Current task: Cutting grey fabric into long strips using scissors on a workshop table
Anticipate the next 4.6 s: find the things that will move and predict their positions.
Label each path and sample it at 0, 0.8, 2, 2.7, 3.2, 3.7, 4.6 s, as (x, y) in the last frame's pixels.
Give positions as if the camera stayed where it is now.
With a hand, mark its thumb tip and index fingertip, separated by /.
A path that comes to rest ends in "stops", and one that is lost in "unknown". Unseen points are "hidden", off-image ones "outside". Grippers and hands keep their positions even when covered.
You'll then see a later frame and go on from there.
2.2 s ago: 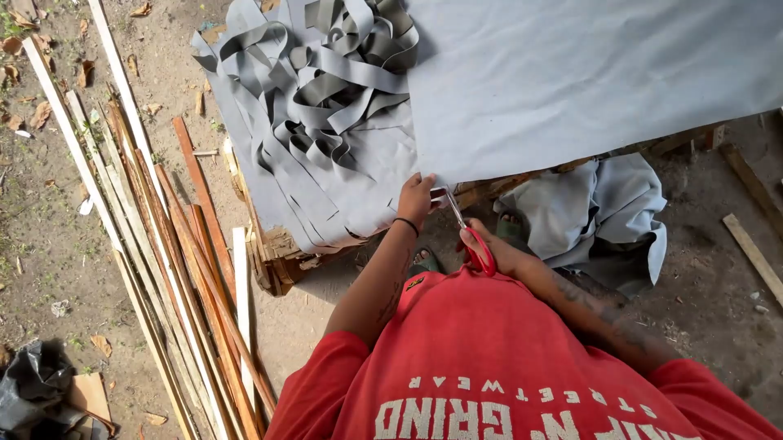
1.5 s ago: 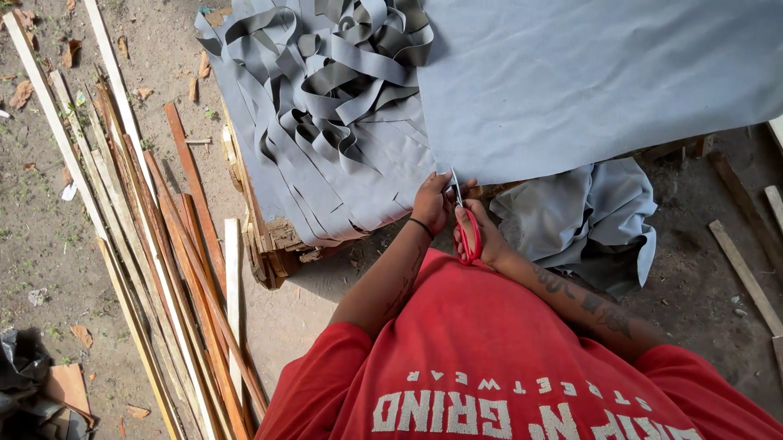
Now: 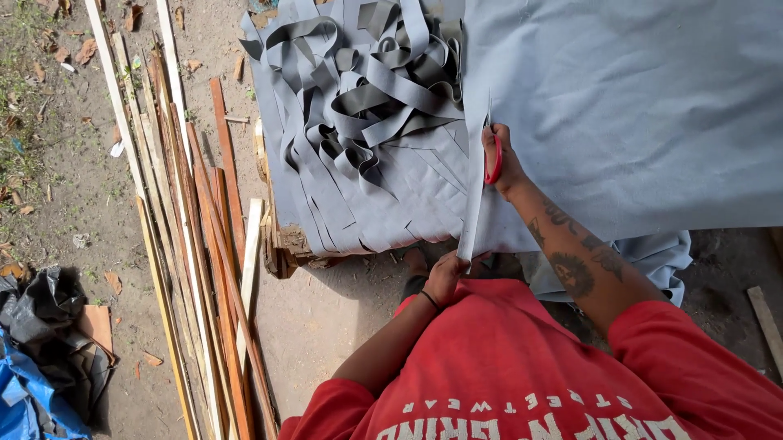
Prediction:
red-handled scissors: (492, 144) (494, 64) (488, 87) (482, 28) (481, 48) (484, 44) (464, 48)
large grey fabric sheet: (624, 116) (623, 88) (651, 45) (656, 25) (652, 6) outside outside
grey fabric strip: (471, 208) (475, 178) (460, 125) (468, 102) (452, 87) (452, 87) (447, 61)
left hand: (475, 265)/(481, 261) (468, 281)/(480, 282) (472, 95)/(471, 100) (464, 98)/(467, 110) outside outside (442, 20)/(434, 29)
right hand: (491, 125)/(487, 130) (488, 43)/(487, 54) (481, 64)/(478, 76) outside/(473, 16) (475, 28)/(471, 40) (479, 29)/(474, 35) (459, 24)/(454, 45)

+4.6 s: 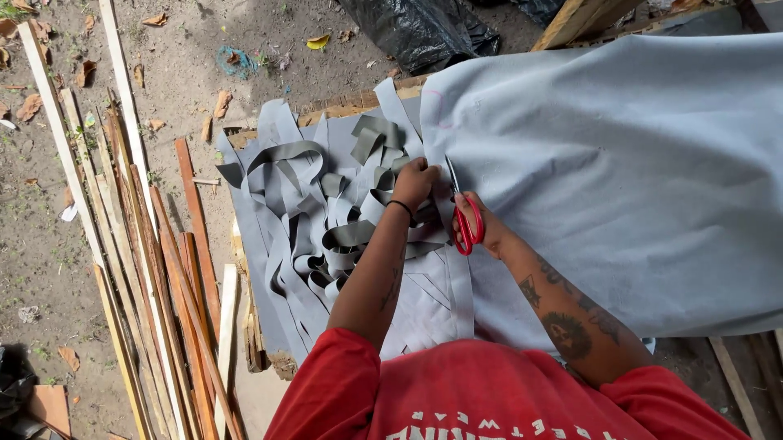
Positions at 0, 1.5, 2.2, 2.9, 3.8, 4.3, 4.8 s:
red-handled scissors: (462, 210) (451, 125) (532, 220) (576, 410) (593, 401) (593, 410) outside
large grey fabric sheet: (618, 183) (604, 180) (622, 208) (649, 278) (665, 287) (661, 286) (659, 322)
grey fabric strip: (450, 238) (456, 221) (406, 232) (362, 199) stops
left hand: (436, 167)/(429, 177) (435, 185)/(440, 181) (370, 145)/(367, 152) (478, 338)/(454, 327) (466, 350)/(457, 347) (479, 352)/(473, 349) (498, 406)/(478, 379)
right hand: (458, 194)/(452, 201) (443, 112)/(445, 108) (529, 211)/(517, 203) (566, 423)/(560, 397) (584, 411)/(580, 381) (585, 419)/(578, 386) outside/(557, 422)

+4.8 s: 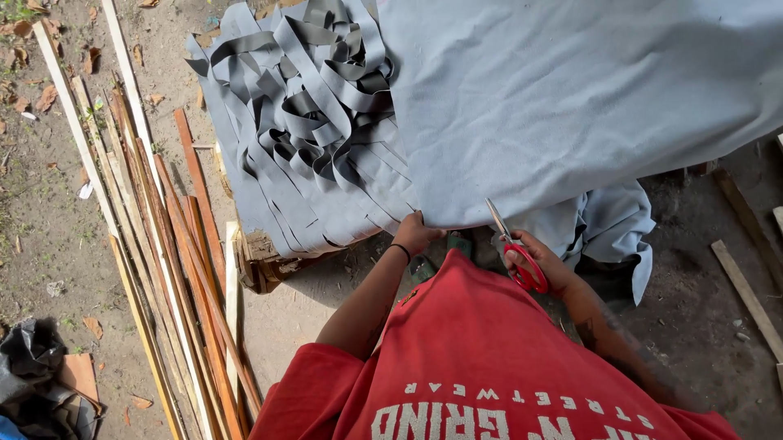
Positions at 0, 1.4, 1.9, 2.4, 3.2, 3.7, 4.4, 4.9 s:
red-handled scissors: (515, 251) (496, 314) (482, 305) (480, 311) (473, 297) (470, 287) (462, 256) (457, 255)
large grey fabric sheet: (575, 98) (574, 165) (568, 164) (567, 163) (570, 163) (569, 157) (561, 133) (562, 115)
grey fabric strip: hidden hidden hidden hidden hidden (446, 267) (445, 259) (431, 215)
left hand: (446, 233)/(430, 222) (463, 280)/(452, 268) (462, 285)/(451, 271) (458, 284)/(446, 271) (462, 288)/(451, 275) (463, 295)/(451, 283) (466, 309)/(457, 291) (430, 208)/(422, 205)
right hand: (506, 251)/(501, 236) (473, 314)/(472, 298) (469, 307)/(467, 293) (462, 309)/(463, 291) (461, 299)/(466, 287) (462, 282)/(462, 267) (449, 246)/(455, 231) (447, 245)/(446, 242)

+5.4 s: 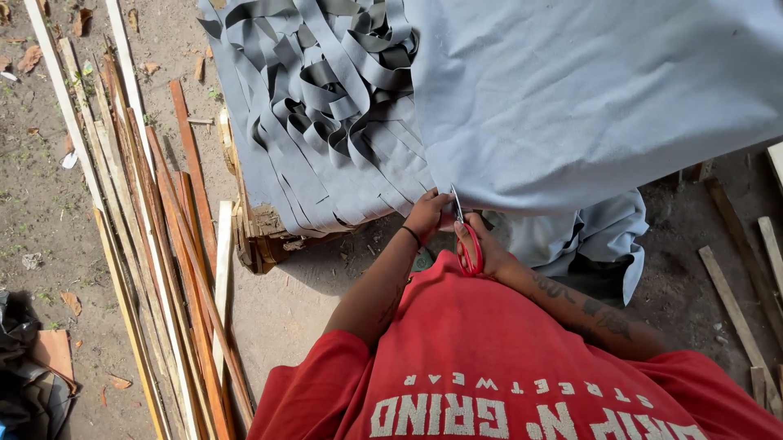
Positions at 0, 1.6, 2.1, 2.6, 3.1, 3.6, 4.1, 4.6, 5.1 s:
red-handled scissors: (465, 236) (462, 117) (453, 83) (437, 42) outside outside outside outside (623, 13)
large grey fabric sheet: (587, 92) (597, 33) (586, 27) (572, 15) (557, 6) (546, 10) (532, 9) (543, 29) (585, 24)
grey fabric strip: (443, 189) (443, 157) (444, 158) (434, 132) (426, 118) (426, 108) (425, 83) (410, 56) (351, 22)
left hand: (453, 195)/(455, 195) (453, 210)/(454, 217) (452, 220)/(450, 229) (451, 224)/(456, 230) (451, 226)/(447, 231) (458, 235)/(455, 236) (449, 230)/(445, 236) (397, 149)/(396, 148) (383, 122)/(358, 107)
right hand: (456, 223)/(454, 222) (452, 102)/(450, 105) (443, 59)/(441, 71) (425, 22)/(425, 43) outside outside outside outside (584, 31)/(628, 1)

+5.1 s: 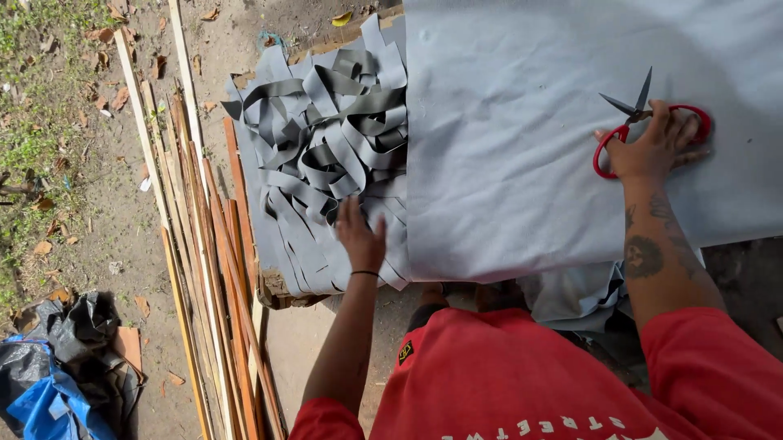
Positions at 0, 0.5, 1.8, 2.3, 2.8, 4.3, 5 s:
red-handled scissors: (644, 120) (683, 80) (490, 411) (460, 369) (462, 363) (457, 294) (453, 266)
large grey fabric sheet: (593, 134) (612, 126) (585, 242) (573, 266) (569, 269) (585, 217) (582, 196)
grey fabric strip: hidden hidden hidden hidden hidden (438, 321) (435, 303)
left hand: (379, 216)/(355, 200) (490, 219)/(476, 185) (455, 325)/(453, 321) (447, 340)/(445, 336) (448, 349)/(445, 342) (439, 373)/(439, 358) (436, 371)/(431, 355)
right hand: (597, 135)/(649, 106) (642, 92)/(696, 64) (480, 405)/(479, 393) (445, 362)/(449, 349) (447, 355)/(446, 351) (449, 279)/(448, 284) (440, 254)/(441, 257)

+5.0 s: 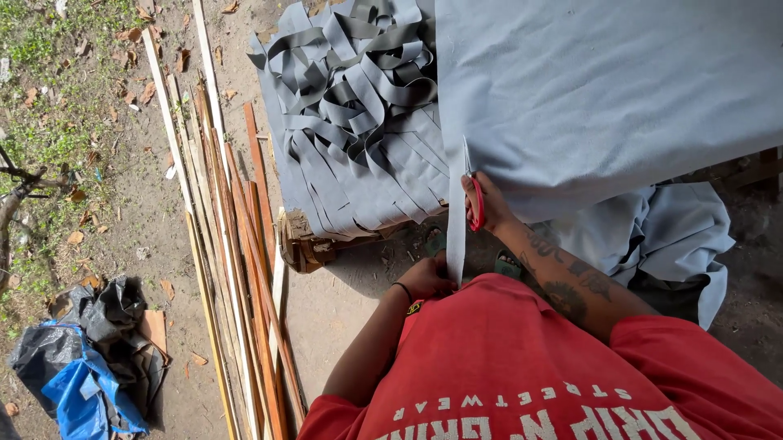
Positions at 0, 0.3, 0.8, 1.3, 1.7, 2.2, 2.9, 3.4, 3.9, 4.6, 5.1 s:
red-handled scissors: (473, 189) (472, 171) (468, 141) (461, 112) (457, 84) (446, 52) (442, 18) outside outside outside (580, 188)
large grey fabric sheet: (599, 98) (602, 94) (594, 84) (588, 68) (574, 60) (570, 41) (598, 22) (585, 27) (586, 23) (588, 16) (588, 16)
grey fabric strip: (456, 226) (457, 222) (455, 211) (451, 205) (446, 174) (438, 156) (434, 146) (432, 135) (435, 126) (430, 82) outside
left hand: (459, 290)/(454, 279) (460, 288)/(451, 284) (458, 289)/(454, 280) (451, 282)/(447, 279) (434, 278)/(430, 276) (410, 278)/(408, 277) (409, 292)/(408, 291) (409, 291)/(409, 292) (410, 294)/(414, 297) (363, 168)/(360, 162) (348, 135)/(327, 142)
right hand: (461, 175)/(462, 183) (460, 154)/(462, 165) (457, 120)/(458, 135) (449, 91)/(450, 104) (444, 59)/(447, 76) (432, 30)/(440, 50) outside/(435, 19) outside outside outside (570, 179)/(565, 179)

